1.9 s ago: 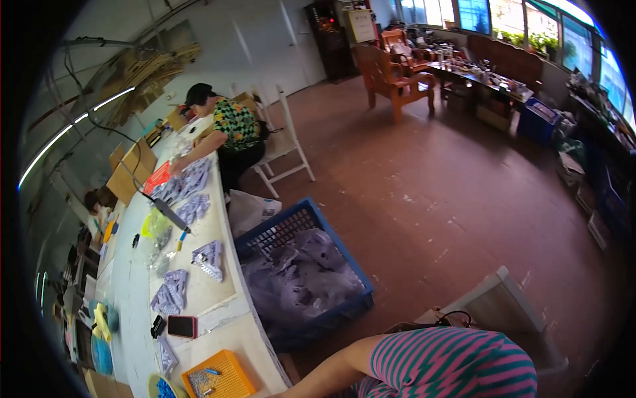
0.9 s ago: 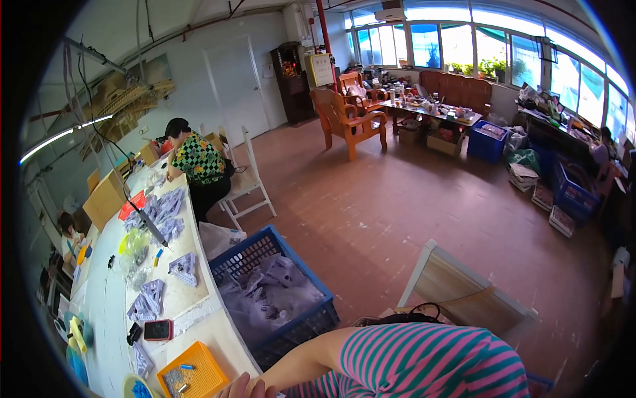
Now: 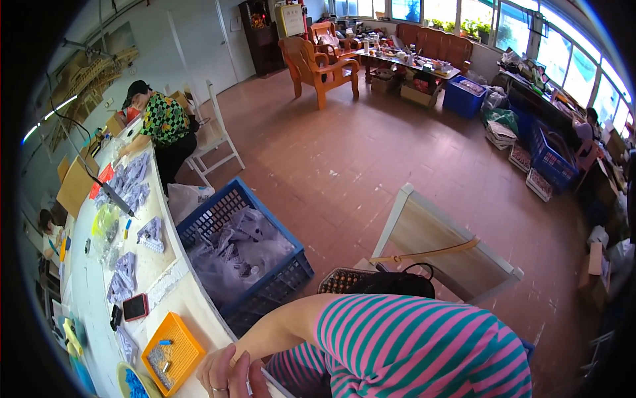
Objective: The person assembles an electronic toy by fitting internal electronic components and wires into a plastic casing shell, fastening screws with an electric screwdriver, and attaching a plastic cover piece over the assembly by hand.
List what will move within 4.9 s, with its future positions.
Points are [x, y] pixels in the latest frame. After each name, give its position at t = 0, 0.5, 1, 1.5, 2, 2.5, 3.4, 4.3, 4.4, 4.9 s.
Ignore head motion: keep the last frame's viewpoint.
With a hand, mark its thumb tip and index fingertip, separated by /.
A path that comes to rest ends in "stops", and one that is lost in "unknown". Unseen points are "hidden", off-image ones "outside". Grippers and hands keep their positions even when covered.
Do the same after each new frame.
left hand: [256, 361]/[246, 354] [255, 353]/[246, 348] [256, 350]/[247, 344] [260, 347]/[251, 341] [273, 356]/[265, 349] [294, 363]/[273, 354] outside outside stops
right hand: [205, 391]/[197, 386] [208, 375]/[202, 372] [219, 360]/[215, 358] [235, 338]/[232, 337] [224, 349]/[222, 350] [223, 375]/[219, 377] [224, 397]/outside outside stops

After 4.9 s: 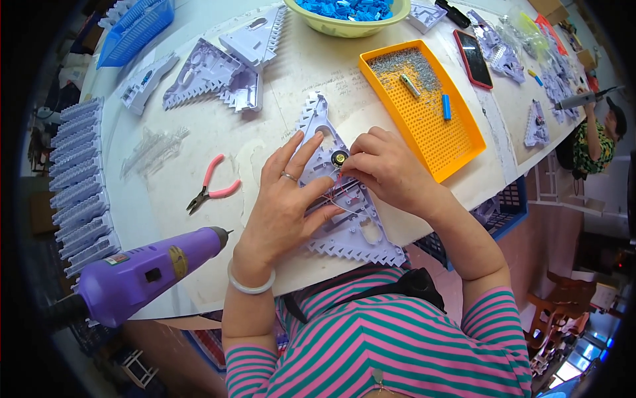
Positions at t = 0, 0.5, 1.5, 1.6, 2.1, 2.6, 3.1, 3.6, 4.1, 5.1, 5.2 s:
open lavender toothed plastic casing: [341, 197] [341, 199] [340, 198] [339, 198] [340, 198] [331, 198] stops
left hand: [335, 213]/[329, 188] [334, 215]/[329, 187] [336, 211]/[330, 183] [338, 212]/[332, 184] [345, 212]/[336, 178] [331, 190]/[316, 163] [335, 191]/[325, 173] [334, 191]/[324, 171] [333, 190]/[321, 169] [323, 170]/[320, 140] [321, 170]/[319, 139]

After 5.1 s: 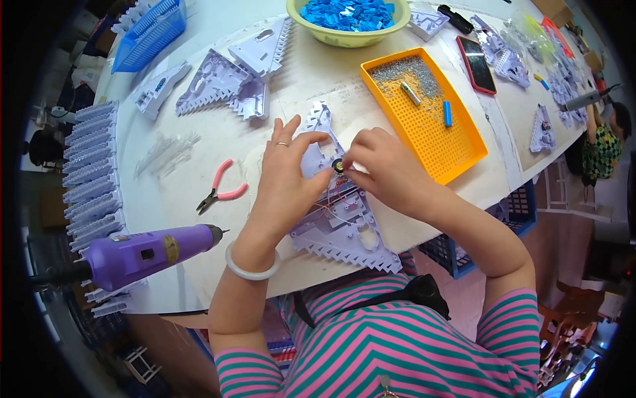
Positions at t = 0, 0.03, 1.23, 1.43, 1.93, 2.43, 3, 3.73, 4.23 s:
left hand: [325, 172]/[323, 143] [324, 172]/[321, 142] [317, 216]/[314, 209] [313, 220]/[312, 212] [304, 188]/[304, 177] [309, 206]/[312, 194] [308, 199]/[308, 189] [323, 197]/[319, 185] [319, 187]/[316, 182]
right hand: [350, 176]/[351, 162] [349, 178]/[349, 166] [359, 171]/[358, 171] [353, 177]/[351, 176] [354, 178]/[354, 179] [354, 177]/[352, 175] [342, 187]/[328, 177] [347, 181]/[334, 179] [332, 178]/[331, 174]

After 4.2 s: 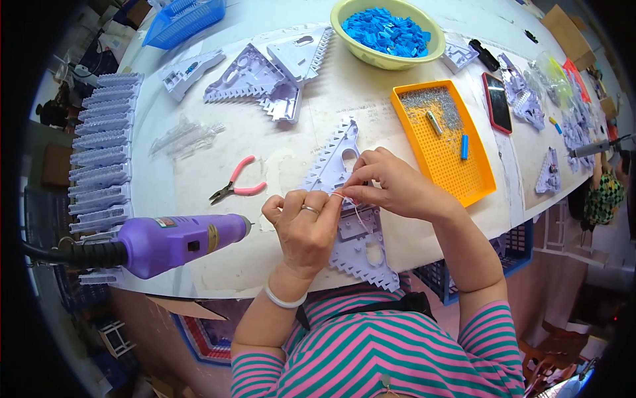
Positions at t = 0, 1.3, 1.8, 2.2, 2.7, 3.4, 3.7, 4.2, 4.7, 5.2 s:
left hand: [336, 201]/[334, 197] [326, 200]/[321, 192] [323, 177]/[326, 166] [337, 178]/[333, 174] [333, 172]/[326, 169] [334, 178]/[331, 174] [330, 181]/[329, 176] [335, 184]/[337, 178] [334, 179]/[337, 172] [335, 180]/[332, 176]
right hand: [349, 195]/[349, 190] [342, 207]/[348, 205] [351, 193]/[358, 193] [352, 191]/[355, 187] [343, 191]/[354, 189] [360, 166]/[356, 164] [356, 173]/[353, 173] [351, 193]/[355, 195] [353, 187]/[361, 186] [354, 187]/[360, 183]

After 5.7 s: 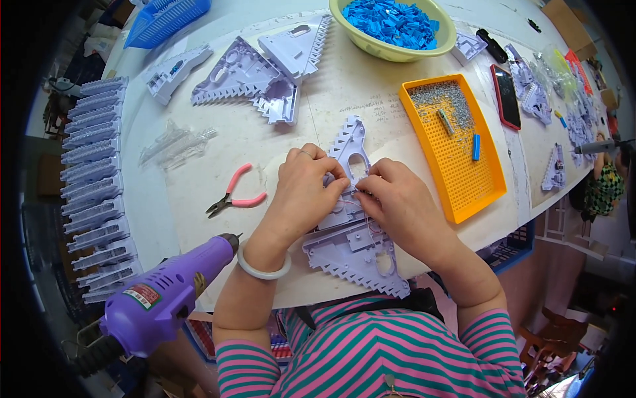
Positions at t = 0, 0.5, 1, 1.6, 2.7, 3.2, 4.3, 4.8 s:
right hand: [361, 199]/[364, 188] [363, 199]/[362, 191] [362, 200]/[361, 190] [364, 203]/[364, 194] [369, 209]/[361, 192] [368, 208]/[360, 191] [366, 188]/[369, 175] [361, 191]/[361, 184]

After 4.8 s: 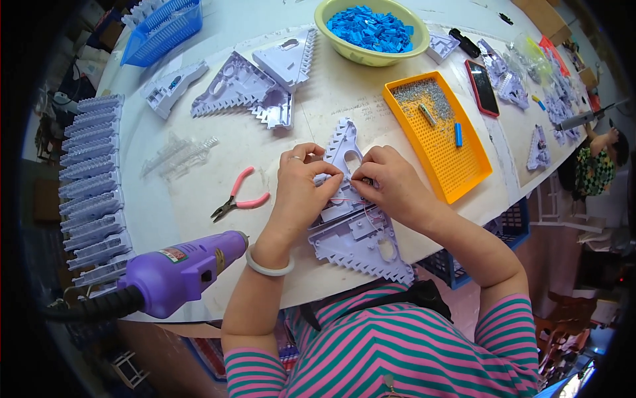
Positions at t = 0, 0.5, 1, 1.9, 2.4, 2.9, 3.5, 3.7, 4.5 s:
small round black speaker with wires: [367, 184] [368, 183] [370, 192] hidden hidden hidden [366, 191] [366, 190] [348, 194]
left hand: [338, 180]/[337, 173] [339, 184]/[337, 176] [340, 184]/[338, 177] [342, 186]/[342, 181] [341, 188]/[340, 181] [345, 187]/[341, 178] [330, 183]/[314, 166] [340, 181]/[329, 172] [329, 193]/[328, 183]
right hand: [357, 184]/[357, 178] [355, 186]/[357, 169] [351, 184]/[365, 160] [349, 187]/[364, 164] [350, 188]/[366, 168] [351, 185]/[366, 165] [362, 178]/[360, 165] [365, 179]/[358, 169] [351, 182]/[345, 168]

